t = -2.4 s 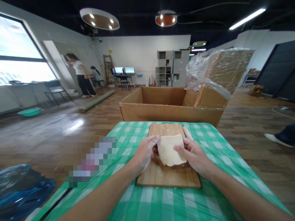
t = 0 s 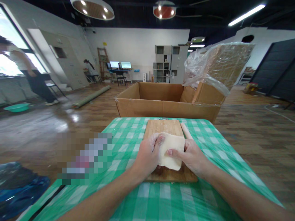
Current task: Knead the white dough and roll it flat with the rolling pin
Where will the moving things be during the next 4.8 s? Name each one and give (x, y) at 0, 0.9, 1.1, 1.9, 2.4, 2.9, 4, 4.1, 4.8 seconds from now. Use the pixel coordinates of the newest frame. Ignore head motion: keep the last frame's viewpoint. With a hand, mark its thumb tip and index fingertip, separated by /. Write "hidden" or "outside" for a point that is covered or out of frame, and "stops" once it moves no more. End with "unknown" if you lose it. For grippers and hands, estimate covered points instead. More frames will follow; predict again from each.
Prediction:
flat white dough sheet: (171, 149) (166, 151) (167, 152) (169, 148) (168, 146) (169, 149) (173, 149) (173, 151) (173, 162)
left hand: (165, 137)/(168, 141) (157, 131)/(159, 146) (158, 132)/(160, 147) (165, 137)/(167, 138) (162, 135)/(164, 137) (164, 136)/(167, 138) (166, 137)/(163, 148) (166, 139)/(163, 149) (172, 147)/(167, 154)
right hand: (168, 152)/(165, 145) (173, 142)/(172, 158) (175, 139)/(173, 155) (170, 148)/(167, 151) (165, 163)/(169, 169) (167, 155)/(164, 163) (176, 139)/(169, 135) (176, 139)/(168, 142) (171, 145)/(174, 150)

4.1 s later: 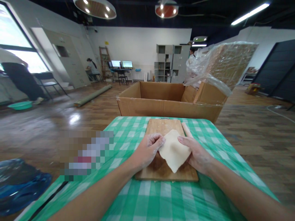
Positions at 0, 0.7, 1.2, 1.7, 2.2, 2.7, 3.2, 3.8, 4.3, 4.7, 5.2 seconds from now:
flat white dough sheet: (174, 150) (174, 161) (173, 162) (173, 158) (173, 151) (173, 158) (172, 158) (175, 154) (176, 153) (174, 154) (174, 158)
left hand: (168, 138)/(164, 148) (173, 146)/(168, 153) (173, 146)/(170, 153) (172, 143)/(168, 150) (171, 141)/(169, 144) (173, 145)/(171, 150) (173, 144)/(171, 149) (173, 143)/(172, 147) (174, 145)/(174, 148) (174, 144)/(173, 147) (169, 141)/(170, 144)
right hand: (178, 138)/(169, 141) (172, 144)/(175, 149) (172, 145)/(174, 149) (175, 140)/(176, 151) (180, 134)/(176, 145) (174, 142)/(173, 145) (176, 139)/(176, 143) (176, 140)/(176, 144) (177, 139)/(177, 143) (175, 142)/(174, 143) (172, 145)/(171, 142)

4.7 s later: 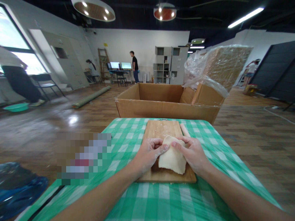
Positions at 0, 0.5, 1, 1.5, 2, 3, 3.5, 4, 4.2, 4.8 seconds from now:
flat white dough sheet: (172, 155) (172, 160) (169, 156) (170, 155) (171, 151) (170, 140) (170, 140) (173, 141) (172, 142) (167, 153)
left hand: (171, 145)/(171, 148) (167, 142)/(168, 145) (165, 139)/(165, 139) (171, 147)/(168, 148) (171, 146)/(172, 147) (168, 144)/(169, 139) (167, 143)/(167, 138) (174, 149)/(171, 141) (171, 145)/(171, 141) (166, 138)/(170, 142)
right hand: (173, 143)/(172, 144) (170, 146)/(169, 143) (171, 146)/(169, 140) (172, 143)/(171, 146) (174, 140)/(173, 140) (172, 141)/(172, 145) (172, 142)/(172, 147) (174, 138)/(171, 140) (172, 142)/(171, 151) (171, 145)/(165, 149)

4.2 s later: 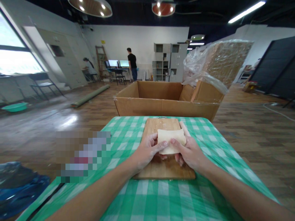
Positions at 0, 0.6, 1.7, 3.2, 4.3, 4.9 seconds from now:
flat white dough sheet: (171, 140) (166, 150) (168, 158) (172, 165) (173, 162) (171, 164)
left hand: (170, 142)/(170, 139) (165, 136)/(169, 139) (164, 135)/(165, 150) (170, 144)/(169, 156) (170, 142)/(167, 153) (170, 141)/(167, 151)
right hand: (171, 140)/(170, 148) (170, 143)/(164, 147) (171, 140)/(167, 149) (173, 139)/(170, 151) (174, 139)/(168, 151) (172, 142)/(174, 156)

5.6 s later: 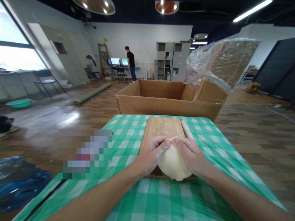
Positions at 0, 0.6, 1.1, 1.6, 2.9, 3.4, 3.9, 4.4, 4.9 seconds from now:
flat white dough sheet: (174, 161) (175, 162) (174, 164) (174, 162) (174, 155) (174, 154) (173, 159) stops
left hand: (173, 141)/(168, 152) (171, 144)/(165, 156) (171, 142)/(163, 155) (168, 136)/(169, 152) (173, 142)/(169, 148) (174, 144)/(172, 149) (174, 144)/(172, 153) (176, 146)/(173, 155) (176, 143)/(172, 154)
right hand: (174, 139)/(171, 152) (167, 155)/(167, 158) (166, 159)/(165, 160) (167, 154)/(165, 155) (176, 138)/(176, 149) (177, 137)/(178, 145) (176, 138)/(175, 151) (179, 136)/(176, 151) (179, 135)/(178, 149)

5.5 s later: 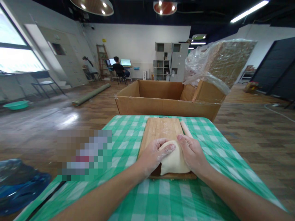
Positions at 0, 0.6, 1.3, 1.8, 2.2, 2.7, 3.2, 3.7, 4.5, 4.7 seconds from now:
flat white dough sheet: (174, 160) (172, 158) (168, 144) (171, 142) (171, 140) (173, 139) (171, 140) (169, 151) (170, 149) (169, 146)
left hand: (176, 146)/(174, 152) (172, 140)/(170, 146) (166, 136)/(165, 136) (167, 135)/(169, 136) (167, 135)/(165, 140) (166, 135)/(166, 142) (161, 131)/(164, 142) (163, 133)/(168, 144) (161, 131)/(166, 145) (159, 130)/(162, 145)
right hand: (178, 136)/(177, 149) (182, 132)/(169, 138) (172, 142)/(172, 153) (170, 143)/(166, 154) (171, 141)/(166, 154) (167, 149)/(166, 151) (174, 138)/(167, 152) (169, 145)/(168, 158) (175, 138)/(168, 150) (176, 137)/(168, 152)

